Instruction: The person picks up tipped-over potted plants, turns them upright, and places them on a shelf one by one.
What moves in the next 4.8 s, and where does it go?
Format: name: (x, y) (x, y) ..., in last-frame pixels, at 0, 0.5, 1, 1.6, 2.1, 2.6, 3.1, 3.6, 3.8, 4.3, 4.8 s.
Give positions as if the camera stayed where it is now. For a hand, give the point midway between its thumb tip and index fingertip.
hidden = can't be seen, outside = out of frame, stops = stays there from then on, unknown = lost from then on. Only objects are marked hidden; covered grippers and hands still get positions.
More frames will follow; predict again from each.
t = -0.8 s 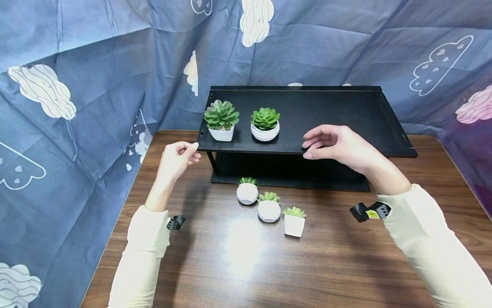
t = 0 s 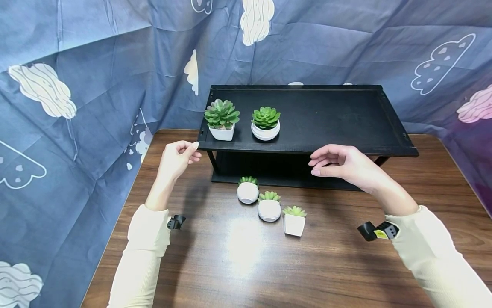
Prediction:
right hand: (320, 166) (321, 187) (319, 207) (316, 222) (314, 222) (312, 216) (308, 208) (308, 212) stops

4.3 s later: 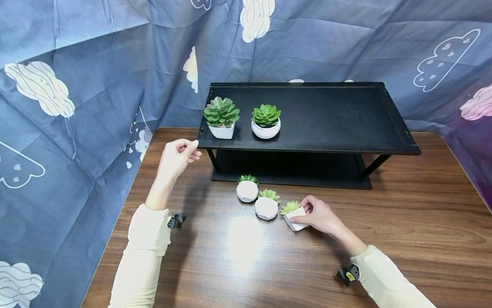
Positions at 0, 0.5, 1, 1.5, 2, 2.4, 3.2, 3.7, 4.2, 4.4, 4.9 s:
yellow-green succulent in square white pot: (294, 216) (297, 214) (297, 214) (299, 212) (298, 213) (300, 211) (303, 207) (300, 203) (300, 201) (300, 202) (306, 203)
right hand: (304, 214) (307, 212) (306, 212) (308, 211) (307, 212) (309, 210) (314, 205) (315, 203) (314, 202) (315, 203) (321, 204)

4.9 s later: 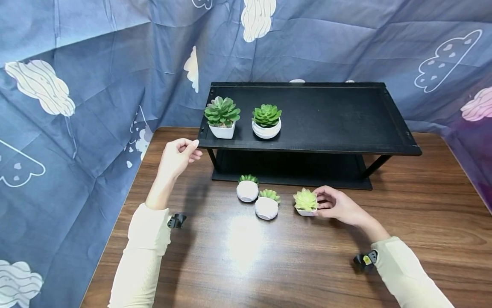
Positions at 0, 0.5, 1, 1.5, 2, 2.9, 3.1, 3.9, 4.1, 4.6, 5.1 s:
yellow-green succulent in square white pot: (306, 203) (310, 204) (311, 206) (311, 206) (311, 205) (312, 206) (311, 207) (313, 206) (314, 203) (316, 195) (323, 179)
right hand: (321, 204) (325, 207) (327, 208) (326, 208) (325, 208) (326, 208) (326, 209) (328, 207) (328, 204) (332, 195) (339, 179)

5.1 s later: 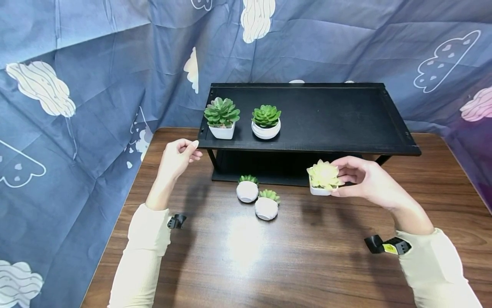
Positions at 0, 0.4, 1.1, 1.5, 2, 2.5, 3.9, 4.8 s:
yellow-green succulent in square white pot: (323, 179) (322, 163) (318, 142) (316, 136) (311, 129) (309, 124) stops
right hand: (339, 180) (339, 165) (334, 142) (331, 136) (326, 130) (324, 125) (322, 125) (334, 133)

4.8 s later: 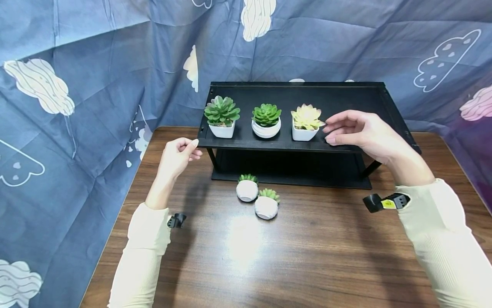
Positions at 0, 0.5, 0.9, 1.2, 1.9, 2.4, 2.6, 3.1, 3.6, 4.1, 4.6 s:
right hand: (334, 132) (334, 142) (330, 155) (322, 165) (302, 190) (293, 202) (291, 206) (287, 206) (286, 202) stops

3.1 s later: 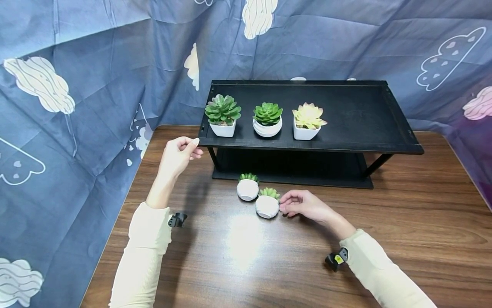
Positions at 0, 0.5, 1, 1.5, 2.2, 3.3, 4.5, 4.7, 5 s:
pink-green succulent in round white pot: (268, 204) (268, 202) (268, 202) (270, 202) (271, 201) (271, 202) (274, 205) (275, 203) (280, 199)

